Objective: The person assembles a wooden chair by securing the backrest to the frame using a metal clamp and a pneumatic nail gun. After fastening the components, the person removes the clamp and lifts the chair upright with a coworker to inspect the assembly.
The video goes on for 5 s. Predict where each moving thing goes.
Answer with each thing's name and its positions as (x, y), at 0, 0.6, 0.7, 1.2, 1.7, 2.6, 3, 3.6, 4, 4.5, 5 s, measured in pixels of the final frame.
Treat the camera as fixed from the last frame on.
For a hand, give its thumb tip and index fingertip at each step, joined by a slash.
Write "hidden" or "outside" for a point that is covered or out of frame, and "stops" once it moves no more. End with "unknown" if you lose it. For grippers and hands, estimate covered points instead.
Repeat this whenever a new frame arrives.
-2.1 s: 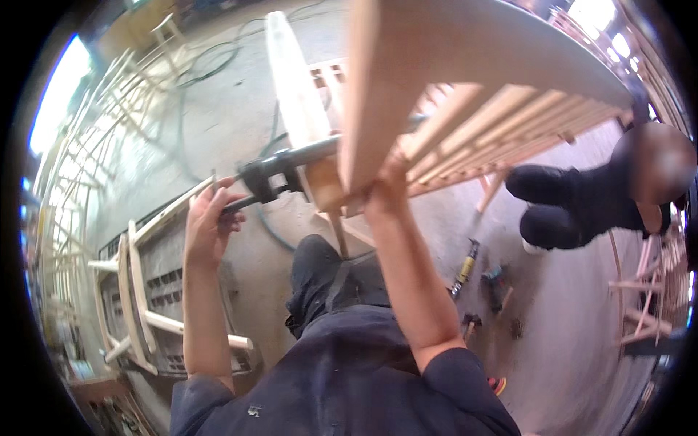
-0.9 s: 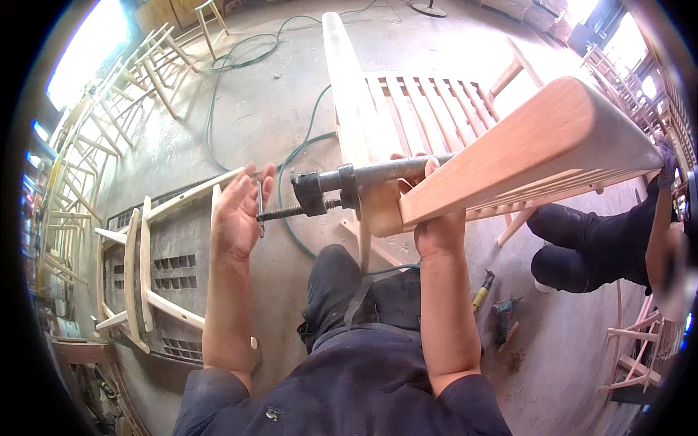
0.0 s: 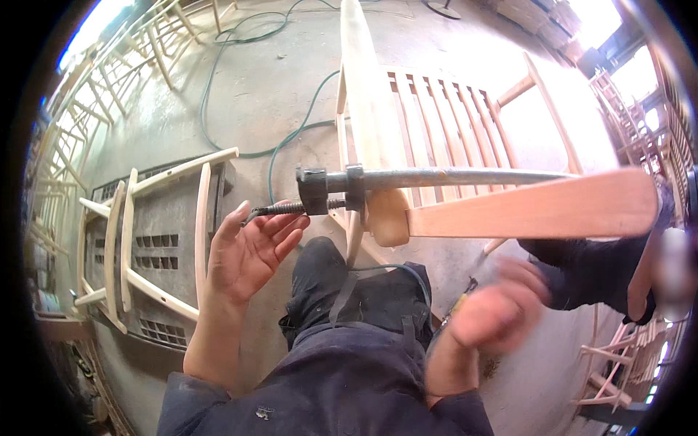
wooden slatted armchair: (458, 196) (432, 170) (429, 167) (414, 134) (406, 117) (476, 178) (467, 190) (469, 197) (465, 182) (429, 142) (434, 155)
long metal pipe clamp: (404, 178) (403, 172) (402, 172) (395, 156) (372, 126) (419, 173) (419, 173) (419, 173) (419, 173) (419, 173) (416, 179)
left hand: (243, 201)/(292, 207) (251, 203)/(293, 201) (252, 204)/(296, 201) (249, 211)/(294, 207) (274, 240)/(290, 208) (358, 271)/(383, 261) (345, 270)/(354, 270) (342, 72)/(378, 88) (374, 87)/(392, 81) (310, 162)/(301, 199) (274, 198)/(294, 211)
right hand: (513, 300)/(520, 273) (661, 193)/(620, 156) (664, 190)/(620, 159) (682, 207)/(641, 192) (665, 242)/(665, 173) (648, 224)/(636, 151) (614, 179)/(603, 149) (637, 173)/(618, 195) (668, 193)/(630, 192) (668, 217)/(632, 196) (646, 211)/(636, 130)

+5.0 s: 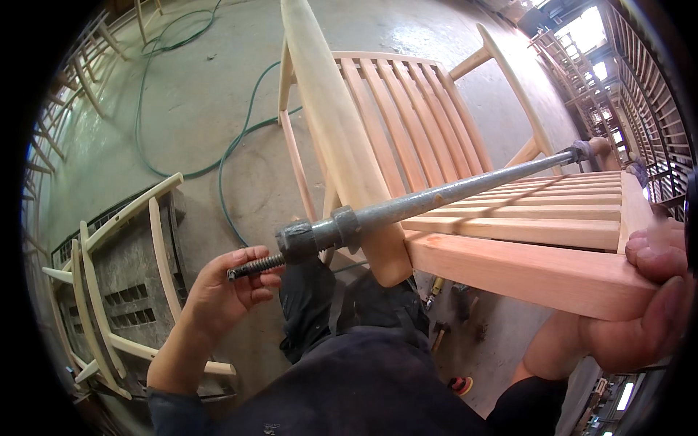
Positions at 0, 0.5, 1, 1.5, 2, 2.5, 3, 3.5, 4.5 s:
wooden slatted armchair: (447, 196) (455, 186) (449, 180) (457, 209) (444, 161) (364, 151) (390, 130) (435, 157) (461, 199)
long metal pipe clamp: (409, 205) (413, 202) (409, 196) (420, 208) (373, 223) (409, 202) stops
wooden-handled hammer: (438, 338) (438, 338) (438, 338) (438, 338) (438, 338) (426, 332) (463, 310) (444, 334) (435, 312)
left hand: (240, 244)/(265, 250) (235, 256)/(238, 244) (161, 198)/(214, 249) (219, 319)/(249, 302) (156, 253)/(218, 243) (180, 67)/(188, 48) (316, 127)/(287, 114) (364, 123)/(334, 121) (365, 127)/(346, 128)
right hand: (661, 325)/(679, 279) (667, 336)/(652, 260) unknown

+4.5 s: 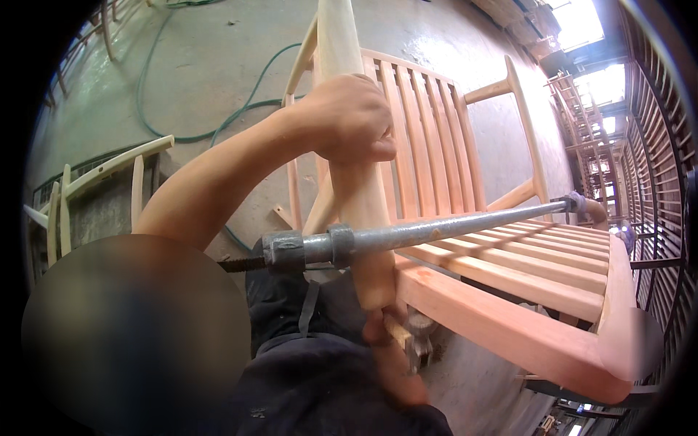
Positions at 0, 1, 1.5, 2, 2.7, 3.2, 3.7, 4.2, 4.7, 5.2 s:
wooden slatted armchair: (447, 223) (440, 209) (446, 212) (453, 222) (452, 229) (447, 221) (451, 226) stops
left hand: (376, 138)/(356, 134) (379, 132)/(355, 126) (338, 64)/(345, 72) (343, 50)/(367, 49) (342, 48)/(370, 49) (211, 150)/(268, 174) (185, 246)/(255, 289) (209, 244)/(232, 263) (222, 252)/(228, 234) (173, 248)/(206, 236)
right hand: (380, 308)/(382, 310) (387, 367)/(391, 369) (597, 421)/(643, 353) unknown

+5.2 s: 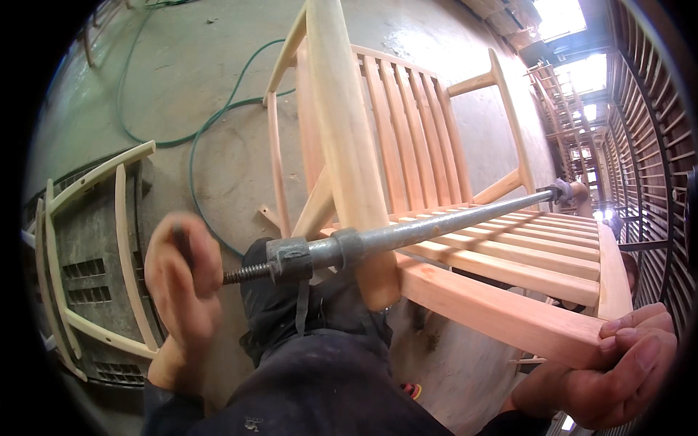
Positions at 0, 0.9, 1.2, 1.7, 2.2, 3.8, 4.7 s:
wooden slatted armchair: (442, 216) (440, 203) (451, 223) (450, 220) (456, 209) (492, 234) (433, 206)
long metal pipe clamp: (404, 233) (406, 232) (407, 234) (409, 235) (416, 231) (354, 245) (398, 158)
left hand: (173, 263)/(205, 246) (252, 359)/(246, 253) (246, 350)/(246, 257) (243, 321)/(235, 270) (233, 125)/(279, 120) (189, 207)/(199, 214) (146, 183)/(158, 208)
right hand: (628, 334)/(651, 326) (632, 352)/(654, 321) (631, 340)/(642, 313) (642, 345)/(642, 320) (611, 362)/(644, 320) (636, 337)/(632, 316) (382, 318)/(386, 318)

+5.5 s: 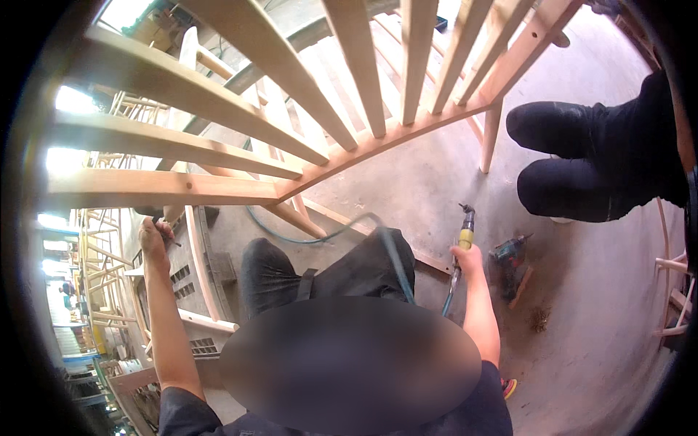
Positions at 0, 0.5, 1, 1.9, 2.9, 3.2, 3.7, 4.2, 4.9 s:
wooden slatted armchair: (316, 114) (316, 114) (295, 92) (299, 88) (302, 86) (296, 89) (299, 86) (297, 90) (302, 82)
long metal pipe clamp: (202, 120) (189, 108) stops
yellow pneumatic angle driver: (465, 237) (392, 239) (308, 235) (251, 208) (253, 205) (246, 208) (250, 198) stops
left hand: (144, 215)/(159, 224) (123, 204)/(130, 195) (69, 144)/(84, 125) (74, 136)/(86, 154) (56, 168)/(86, 149) (54, 169)/(87, 151) (53, 167)/(85, 150) (51, 166)/(81, 150) (53, 150)/(86, 141)
right hand: (452, 249)/(457, 253) (381, 268)/(386, 242) (302, 266)/(308, 238) (250, 237)/(254, 213) (254, 239)/(259, 211) (239, 238)/(246, 219) (253, 219)/(252, 201) stops

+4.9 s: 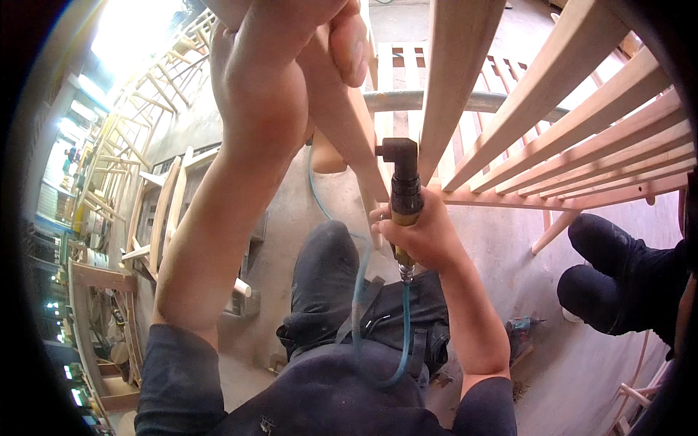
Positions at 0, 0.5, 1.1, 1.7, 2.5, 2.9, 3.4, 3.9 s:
wooden slatted armchair: (485, 125) (412, 124) (398, 129) (424, 144) (463, 147) (455, 143) (433, 150) (450, 142)
left hand: outside/(341, 5) outside/(363, 27) outside/(379, 5) outside/(365, 23) outside outside outside/(343, 6) (233, 21)/(385, 60)
right hand: (382, 224)/(387, 207) (386, 224)/(393, 213) (384, 224)/(391, 214) (388, 224)/(399, 215) (391, 210)/(396, 200) (383, 220)/(387, 209) (384, 218)/(388, 206) (390, 218)/(394, 201)

